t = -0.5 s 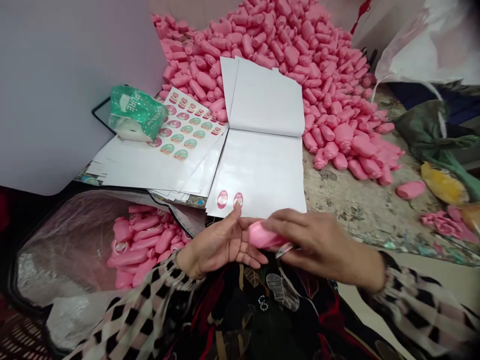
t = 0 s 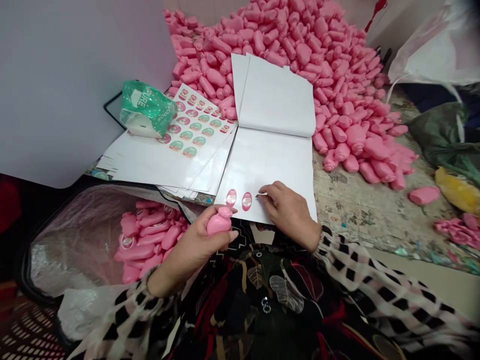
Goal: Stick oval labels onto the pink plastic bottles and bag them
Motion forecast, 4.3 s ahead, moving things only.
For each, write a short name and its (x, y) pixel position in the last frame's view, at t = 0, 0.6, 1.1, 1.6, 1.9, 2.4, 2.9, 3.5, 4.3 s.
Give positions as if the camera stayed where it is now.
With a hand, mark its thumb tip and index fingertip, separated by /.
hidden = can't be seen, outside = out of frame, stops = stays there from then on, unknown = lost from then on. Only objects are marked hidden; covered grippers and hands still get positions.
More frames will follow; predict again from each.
pink plastic bottle: (219, 222) (245, 230) (248, 231) (242, 232) (239, 232) (243, 225) (244, 229) (238, 225) (229, 232)
pink oval label: (247, 201) (247, 201) (247, 201) (246, 194) (264, 194) (249, 225) (247, 230) (241, 230) (231, 235)
small metal peeling tool: (262, 194) (257, 195) hidden hidden hidden hidden hidden hidden (260, 240)
left hand: (236, 231)/(232, 218) (241, 232)/(254, 209) (246, 232)/(258, 207) (243, 231)/(257, 210) (247, 234)/(250, 206) (234, 198)/(250, 203) (233, 200)/(256, 205) (247, 211)/(251, 205) (247, 249)/(238, 215)
right hand: (263, 196)/(260, 195) (259, 196)/(259, 198) (256, 197)/(257, 202) (252, 189)/(258, 196) (270, 189)/(277, 194) (258, 221)/(263, 224) (256, 224)/(260, 226) (269, 212)/(274, 215) (254, 249)/(246, 240)

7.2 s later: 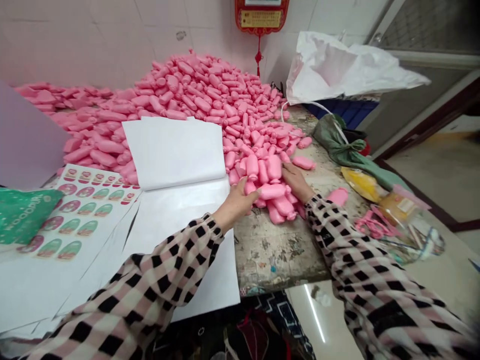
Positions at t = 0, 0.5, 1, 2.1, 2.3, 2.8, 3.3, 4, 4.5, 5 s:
pink plastic bottle: (337, 198) hidden hidden (155, 320) (158, 323) (163, 317) hidden hidden hidden outside
pink oval label: (124, 304) (124, 304) (124, 304) (124, 304) (124, 304) (124, 304) (124, 304) (124, 304) (87, 333) (80, 341)
bunch of pink plastic bottles: (269, 185) (259, 200) (257, 213) stops

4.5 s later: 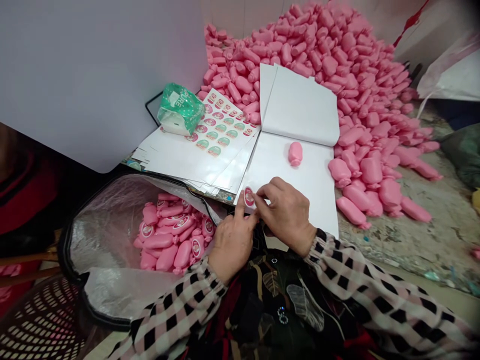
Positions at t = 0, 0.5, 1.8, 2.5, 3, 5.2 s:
pink plastic bottle: hidden (239, 222) (250, 213) (253, 214) (255, 215) hidden
pink oval label: (249, 197) (269, 194) (256, 216) (254, 216) (256, 217) hidden
left hand: (251, 224)/(259, 208) (236, 201)/(249, 198) (240, 189)/(255, 190) (241, 190)/(259, 191) (244, 192)/(261, 192) (216, 221)/(223, 201)
right hand: (257, 192)/(260, 198) (278, 190)/(284, 195) (266, 210)/(273, 213) (265, 208)/(271, 214) (265, 208)/(270, 215) (321, 235)/(318, 217)

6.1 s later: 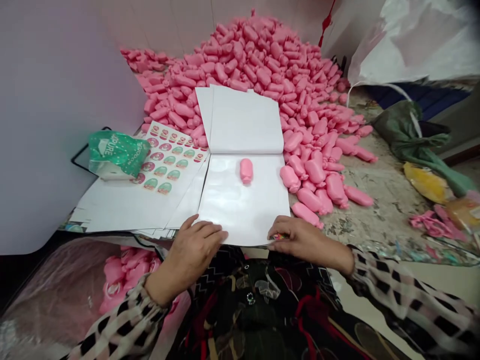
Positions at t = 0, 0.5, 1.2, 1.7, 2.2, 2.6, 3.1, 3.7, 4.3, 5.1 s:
white label backing sheet: (243, 198) (244, 200) (244, 202) (241, 197) (236, 161) (237, 102) (244, 109) (243, 121) stops
small metal peeling tool: (277, 237) (273, 230) (250, 191) (270, 171) (289, 152) (292, 140) (280, 120) hidden hidden hidden
left hand: (219, 241)/(229, 236) (225, 252)/(229, 232) (215, 237)/(225, 232) (212, 234)/(225, 225) (194, 157)/(196, 154) (210, 54)/(201, 60) (246, 86)/(243, 49) (260, 150)/(262, 136) (296, 225)/(296, 207) (297, 223)/(293, 212)
right hand: (272, 246)/(271, 243) (272, 253)/(268, 234) (248, 194)/(249, 192) (278, 169)/(275, 169) (292, 155)/(289, 156) (292, 149)/(285, 142) (274, 128)/(277, 130) (289, 144)/(295, 138) (292, 158)/(292, 150) (294, 175)/(293, 164)

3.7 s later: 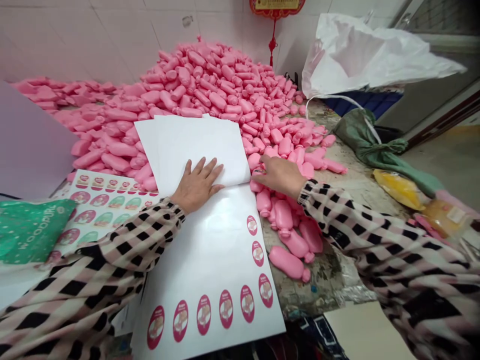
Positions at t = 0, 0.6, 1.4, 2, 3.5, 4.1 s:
pink plastic bottle: hidden hidden (262, 202) (259, 266) (250, 251) (251, 253)
left hand: (224, 186)/(224, 168) (280, 290)/(277, 257) (280, 288)/(274, 265) (266, 248)/(265, 239) (258, 257)/(257, 230) (257, 258)/(260, 232)
right hand: (256, 175)/(262, 166) (262, 189)/(262, 179) (267, 214)/(264, 198) (274, 273)/(265, 242) (261, 216)/(261, 217) (257, 217)/(261, 219)

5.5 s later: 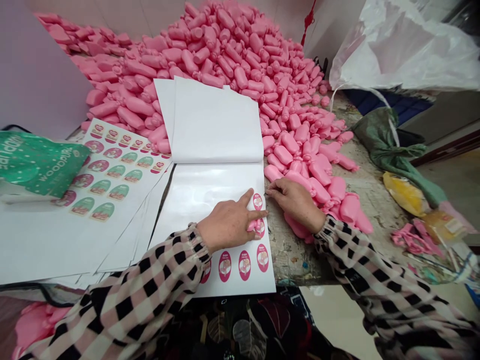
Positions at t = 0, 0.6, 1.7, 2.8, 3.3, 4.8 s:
pink plastic bottle: (256, 226) (256, 227) (255, 226) (255, 226) (254, 229) (230, 261)
pink oval label: (257, 201) (257, 201) (257, 201) (258, 200) (261, 202) (231, 268)
left hand: (257, 234)/(268, 213) (257, 234)/(267, 213) (257, 235)/(267, 212) (258, 234)/(267, 212) (258, 242)/(268, 215) (215, 223)/(249, 232)
right hand: (269, 191)/(269, 193) (266, 189)/(266, 192) (261, 193)/(266, 195) (262, 195)/(266, 196) (270, 197)/(271, 199) (238, 261)/(247, 260)

